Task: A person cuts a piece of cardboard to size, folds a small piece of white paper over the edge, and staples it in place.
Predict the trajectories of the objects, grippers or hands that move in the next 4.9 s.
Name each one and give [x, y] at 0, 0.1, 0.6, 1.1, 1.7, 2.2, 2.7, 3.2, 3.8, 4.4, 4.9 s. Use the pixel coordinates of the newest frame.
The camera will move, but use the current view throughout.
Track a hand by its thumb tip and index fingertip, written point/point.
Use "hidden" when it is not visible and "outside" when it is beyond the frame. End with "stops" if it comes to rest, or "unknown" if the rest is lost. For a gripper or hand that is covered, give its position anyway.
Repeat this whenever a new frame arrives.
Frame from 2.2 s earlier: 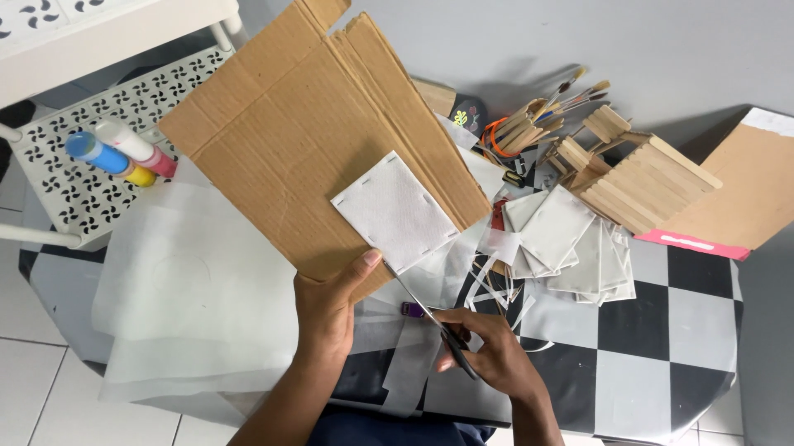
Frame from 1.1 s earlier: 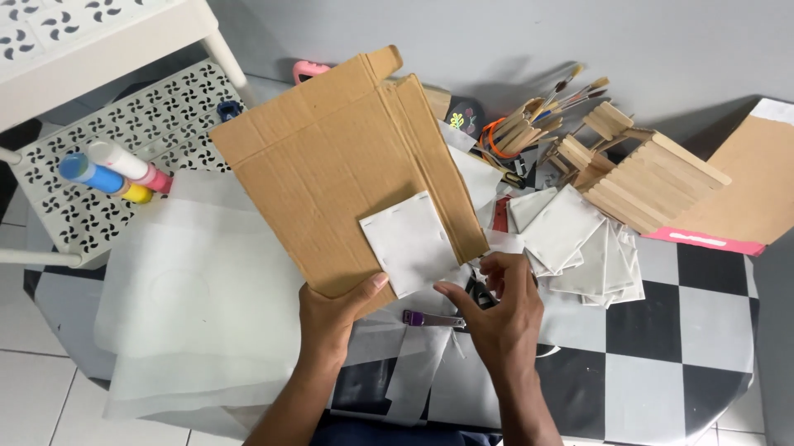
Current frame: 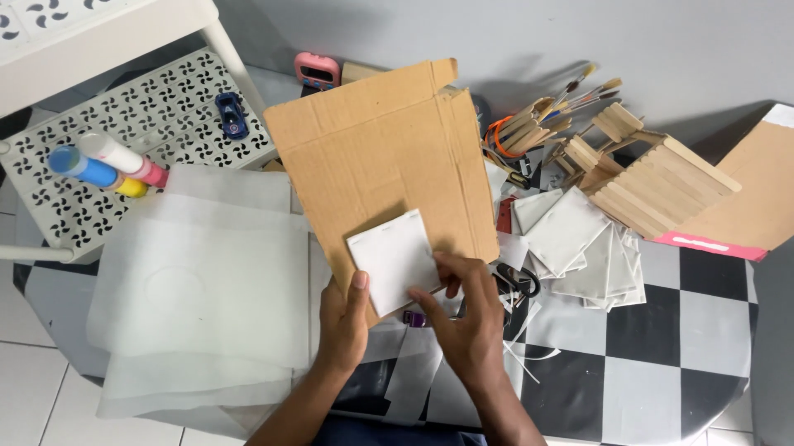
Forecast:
large brown cardboard sheet: [382, 180] [379, 167] [381, 173] [385, 179] [342, 181] [358, 198] [351, 209] [395, 196] [350, 183] [363, 144] [389, 118]
white paper-covered stapled square: [393, 261] [378, 270] [374, 276] [374, 281] [408, 276] [422, 280] [564, 228] stops
black-handled scissors: [509, 281] [509, 281] [509, 281] [509, 281] [509, 281] [509, 281] [509, 281] [509, 281] [480, 298] [519, 320] [470, 348]
left hand: [362, 273]/[379, 249] [365, 271]/[379, 250] [366, 269]/[374, 246] [368, 280]/[378, 261] [366, 280]/[391, 268] [361, 294]/[346, 323] [358, 290]/[355, 318] [378, 286]/[385, 317] [358, 274]/[375, 285] [370, 263]/[385, 277] [401, 249]/[413, 254]
right hand: [411, 291]/[436, 258] [398, 298]/[420, 265] [382, 325]/[384, 299] [384, 330]/[384, 304] [413, 313]/[416, 289] [414, 313]/[442, 288] [540, 254]/[580, 242] [479, 267]/[488, 230] [489, 317]/[506, 268] [513, 348]/[516, 309] [458, 375]/[426, 304]

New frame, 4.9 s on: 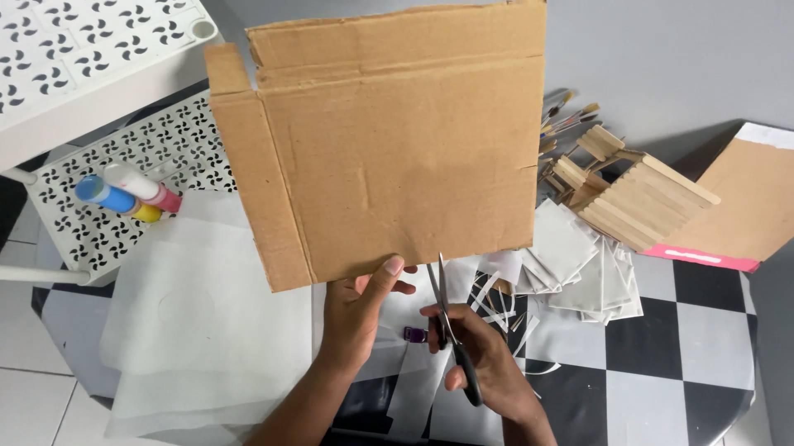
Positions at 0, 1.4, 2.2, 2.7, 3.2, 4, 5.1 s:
large brown cardboard sheet: [385, 142] [363, 145] [386, 145] [384, 147] [386, 151] [384, 156] [388, 169]
black-handled scissors: [448, 330] [414, 301] [421, 287] stops
left hand: [398, 261]/[409, 267] [385, 244]/[380, 236] [393, 235]/[370, 273] [392, 234]/[366, 270] [394, 236]/[376, 266] [393, 241]/[386, 222] [396, 249]/[359, 287]
right hand: [454, 380]/[424, 315] [402, 340]/[394, 292] [405, 328]/[391, 290] [400, 326]/[393, 295] stops

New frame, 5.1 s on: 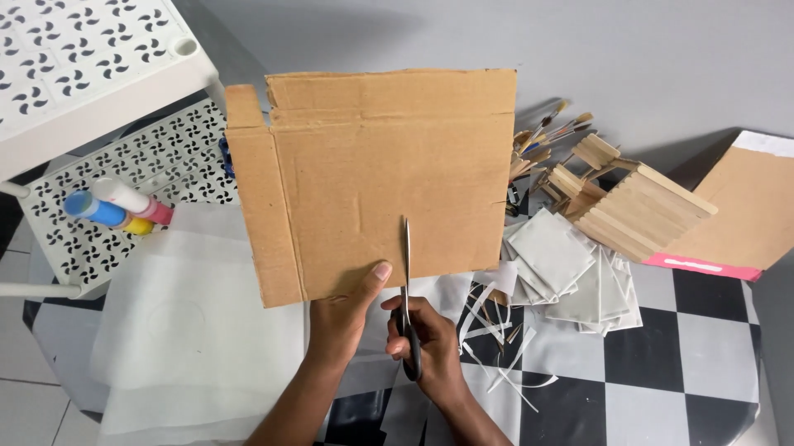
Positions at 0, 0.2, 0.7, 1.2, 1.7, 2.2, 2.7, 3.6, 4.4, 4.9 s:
large brown cardboard sheet: [376, 182] [378, 183] [380, 186] [384, 191] [349, 173] [435, 240] [408, 149] [441, 170] [427, 183] [422, 181]
black-handled scissors: [407, 305] [408, 305] [410, 303] [413, 303] [419, 348] [560, 314] [504, 328] [446, 352] [434, 342] [431, 342]
left hand: [384, 263]/[347, 302] [385, 264]/[348, 303] [388, 265]/[354, 303] [391, 270]/[369, 306] [353, 248]/[348, 233] [381, 296]/[392, 261] [391, 291]/[391, 266] [416, 290]/[404, 276] [408, 299]/[397, 297] [404, 299]/[393, 290]
right hand: [390, 345]/[387, 312] [391, 343]/[387, 311] [393, 340]/[389, 310] [391, 338]/[394, 312] [439, 421]/[393, 363] [511, 326]/[521, 286] [473, 369]/[475, 323] [431, 404]/[423, 338] [418, 383]/[405, 334] [415, 380]/[403, 334]

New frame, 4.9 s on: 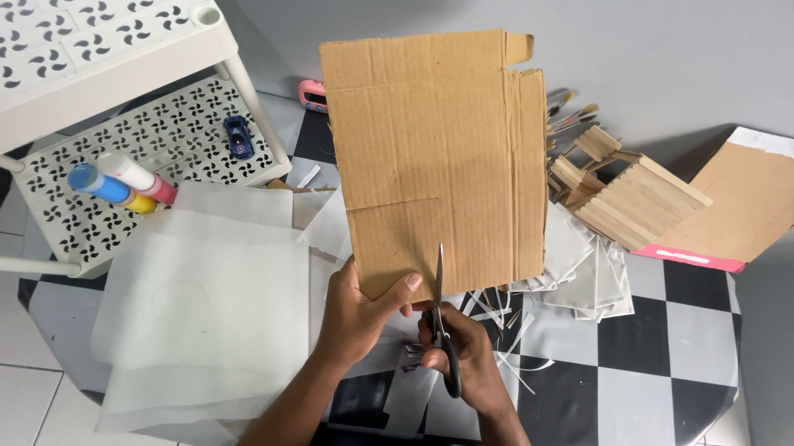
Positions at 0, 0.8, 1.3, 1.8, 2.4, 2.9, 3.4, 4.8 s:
large brown cardboard sheet: [437, 164] [437, 161] [433, 162] [442, 166] [442, 173] [441, 178] [439, 185] [433, 211]
black-handled scissors: [440, 322] [439, 312] [438, 310] [441, 309] [442, 304] [440, 301] [439, 306] [438, 323]
left hand: [417, 279]/[404, 271] [419, 275]/[407, 273] [417, 276]/[403, 271] [422, 283]/[408, 280] [425, 290]/[411, 286] [422, 292]/[410, 285] [394, 227]/[393, 242] [385, 246]/[389, 248]
right hand: [428, 357]/[412, 315] [425, 347]/[411, 314] [421, 348]/[413, 316] [421, 345]/[417, 323] [422, 342]/[422, 328] [421, 335]/[422, 325] [419, 343]/[431, 338] [434, 366]/[436, 366]

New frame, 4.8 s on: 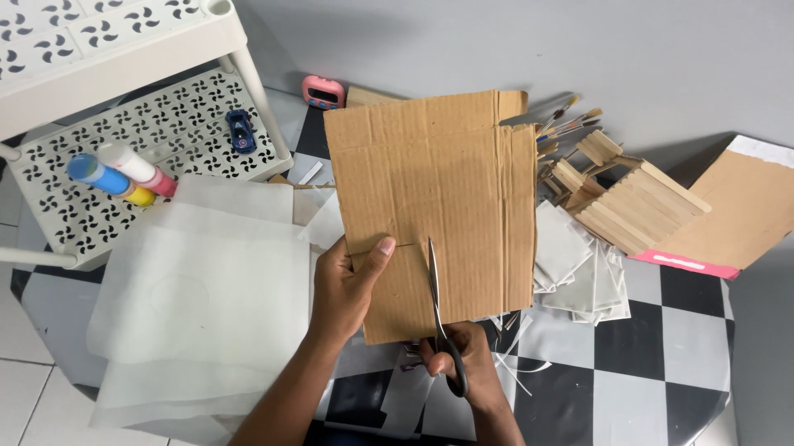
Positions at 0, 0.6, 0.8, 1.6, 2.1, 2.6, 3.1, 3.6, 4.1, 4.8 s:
large brown cardboard sheet: [435, 211] [439, 212] [438, 212] [371, 206] [374, 219] stops
black-handled scissors: [439, 322] [438, 320] [437, 320] [509, 316] [489, 305] [440, 267] [439, 270] [439, 270] [439, 270] [489, 308]
small brown cardboard rectangle: hidden [399, 304] [398, 305] [365, 302] [327, 362] [359, 291] [360, 287] [360, 281] [356, 275] [337, 257]
small purple metal stapler: [413, 357] [413, 357] [413, 357] [413, 357] [413, 357] [413, 357] [413, 357] [434, 350] [437, 344] [437, 344]
left hand: [389, 244]/[392, 246] [392, 253]/[381, 278] [394, 255]/[378, 284] [357, 251]/[329, 285] [323, 336]/[349, 301] [343, 278]/[340, 264] [342, 281]/[342, 264] [336, 275]/[333, 263] [333, 264]/[342, 251] [313, 238]/[309, 237]
right hand: [436, 364]/[436, 365] [424, 361]/[450, 371] [427, 362]/[444, 372] [485, 350]/[494, 304] [466, 330]/[491, 302] [424, 290]/[448, 268] [431, 336]/[439, 318] [410, 364]/[422, 337] [447, 279]/[468, 249] [490, 330]/[495, 318]

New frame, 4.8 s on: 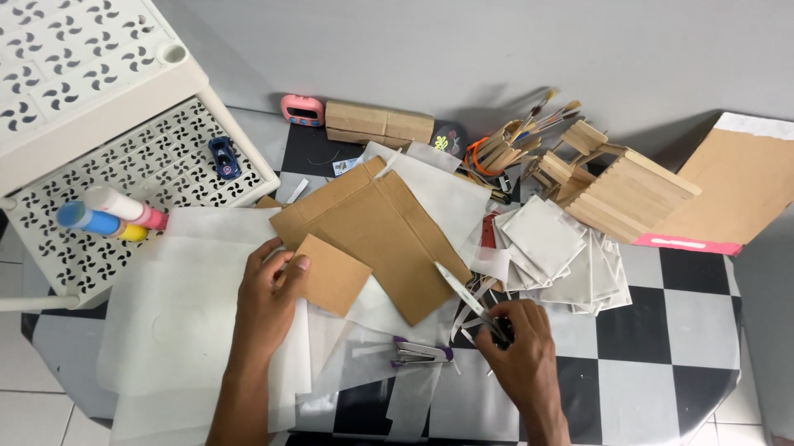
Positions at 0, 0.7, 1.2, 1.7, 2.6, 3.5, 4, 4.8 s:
large brown cardboard sheet: [372, 227] [378, 216] [592, 270] [556, 310] stops
black-handled scissors: [481, 313] [519, 369] stops
small brown cardboard rectangle: [329, 275] [309, 276] [303, 311] [402, 341] [492, 303] [426, 319] [531, 278] [434, 213]
large translucent white paper sheet: [439, 202] [439, 202] [439, 202] [439, 202] [390, 235] [383, 351] [388, 304] [390, 268]
left hand: [302, 260]/[301, 257] [270, 270]/[276, 259] [263, 295]/[274, 301] [378, 332]/[381, 318] [316, 264]/[315, 233] outside/[353, 391] unknown
right hand: [488, 332]/[492, 320] [483, 328]/[516, 284] [660, 348]/[694, 333] [629, 326]/[647, 325] [513, 311]/[517, 309] [457, 304]/[453, 310] [524, 264]/[513, 247] [462, 221]/[473, 228]

